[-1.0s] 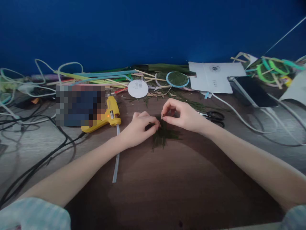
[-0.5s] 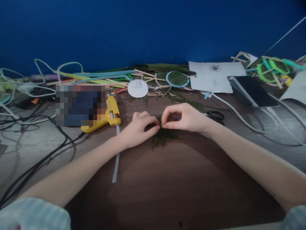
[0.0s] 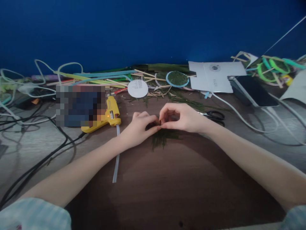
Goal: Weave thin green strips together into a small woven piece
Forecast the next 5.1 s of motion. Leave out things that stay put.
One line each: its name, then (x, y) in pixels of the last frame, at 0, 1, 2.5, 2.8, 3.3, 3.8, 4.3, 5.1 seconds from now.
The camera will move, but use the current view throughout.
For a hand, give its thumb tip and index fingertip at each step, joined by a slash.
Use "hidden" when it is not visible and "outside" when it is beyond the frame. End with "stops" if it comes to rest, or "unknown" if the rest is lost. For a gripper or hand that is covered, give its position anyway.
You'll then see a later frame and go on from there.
right hand: (162, 127)/(162, 121) (161, 124)/(164, 122) (167, 120)/(171, 119) (167, 121)/(168, 120) (161, 122)/(160, 119) (166, 122)/(167, 121) (164, 123)/(167, 123) (165, 125)/(169, 123)

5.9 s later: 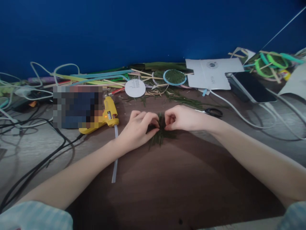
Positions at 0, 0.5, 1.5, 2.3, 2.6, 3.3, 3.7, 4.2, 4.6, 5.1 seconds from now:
left hand: (156, 128)/(158, 121) (154, 128)/(158, 117) (153, 128)/(158, 120) (153, 127)/(158, 121) (152, 128)/(158, 120) (153, 127)/(156, 125) (156, 123)/(155, 126) (154, 122)/(156, 125) stops
right hand: (167, 130)/(169, 127) (167, 125)/(167, 125) (164, 124)/(166, 123) (164, 124)/(166, 123) (166, 123)/(165, 121) (160, 118)/(162, 116) (158, 117)/(157, 119) (160, 121)/(160, 114) (161, 119)/(162, 117) (163, 121)/(164, 120)

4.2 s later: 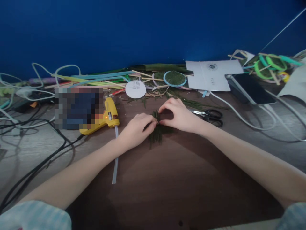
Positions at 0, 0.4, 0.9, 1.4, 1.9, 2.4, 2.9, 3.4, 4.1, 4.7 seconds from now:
left hand: (154, 123)/(156, 126) (154, 123)/(156, 126) (154, 123)/(156, 126) (155, 122)/(156, 126) (154, 129)/(158, 119) (158, 130)/(159, 129) stops
right hand: (161, 122)/(160, 115) (161, 120)/(162, 118) (163, 122)/(164, 121) (162, 129)/(163, 129) (161, 117)/(162, 118) (158, 117)/(159, 114) (159, 119)/(158, 115) (160, 118)/(159, 117) (160, 117)/(159, 116) (179, 99)/(181, 97)

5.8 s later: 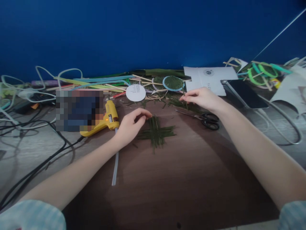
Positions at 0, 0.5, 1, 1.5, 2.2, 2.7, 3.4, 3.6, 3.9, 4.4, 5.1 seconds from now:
thin green strip: (181, 100) (179, 97) (174, 92) (164, 108) (162, 107) (162, 109) (160, 110) (160, 110) (160, 110) (159, 110) (158, 113)
left hand: (145, 117)/(151, 117) (144, 117)/(150, 116) (141, 115)/(147, 115) (145, 121)/(149, 118) (148, 123)/(150, 117) (151, 126)/(150, 118) (152, 129)/(150, 118) stops
right hand: (182, 98)/(180, 101) (181, 100)/(182, 96) (183, 94)/(177, 94) (168, 107)/(166, 109) (167, 110)/(165, 110) (168, 112)/(166, 112) (167, 112)/(165, 113) (166, 111)/(165, 112) (166, 112)/(165, 113) (166, 112)/(164, 113) (164, 114)/(164, 116)

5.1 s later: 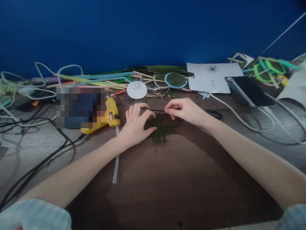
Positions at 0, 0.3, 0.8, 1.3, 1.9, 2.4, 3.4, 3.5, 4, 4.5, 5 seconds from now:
thin green strip: (160, 111) (160, 111) (159, 112) (159, 115) (158, 114) (159, 111) (157, 119) (156, 121) hidden hidden hidden
right hand: (165, 111)/(166, 114) (166, 111)/(166, 114) (165, 112)/(165, 115) (163, 114)/(164, 117) (164, 114)/(166, 118) (164, 111)/(165, 114) (161, 121)/(166, 122) (160, 122)/(165, 123) stops

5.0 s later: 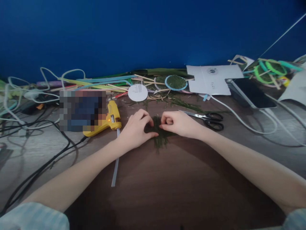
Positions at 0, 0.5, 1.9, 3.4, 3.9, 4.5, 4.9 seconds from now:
left hand: (156, 134)/(152, 127) (155, 134)/(153, 127) (155, 133)/(154, 127) (152, 126)/(155, 131) stops
right hand: (161, 127)/(166, 127) (161, 127)/(166, 126) (163, 125)/(164, 120) (160, 123)/(159, 120) (161, 123)/(158, 119) (162, 122)/(158, 120) (161, 126)/(159, 124)

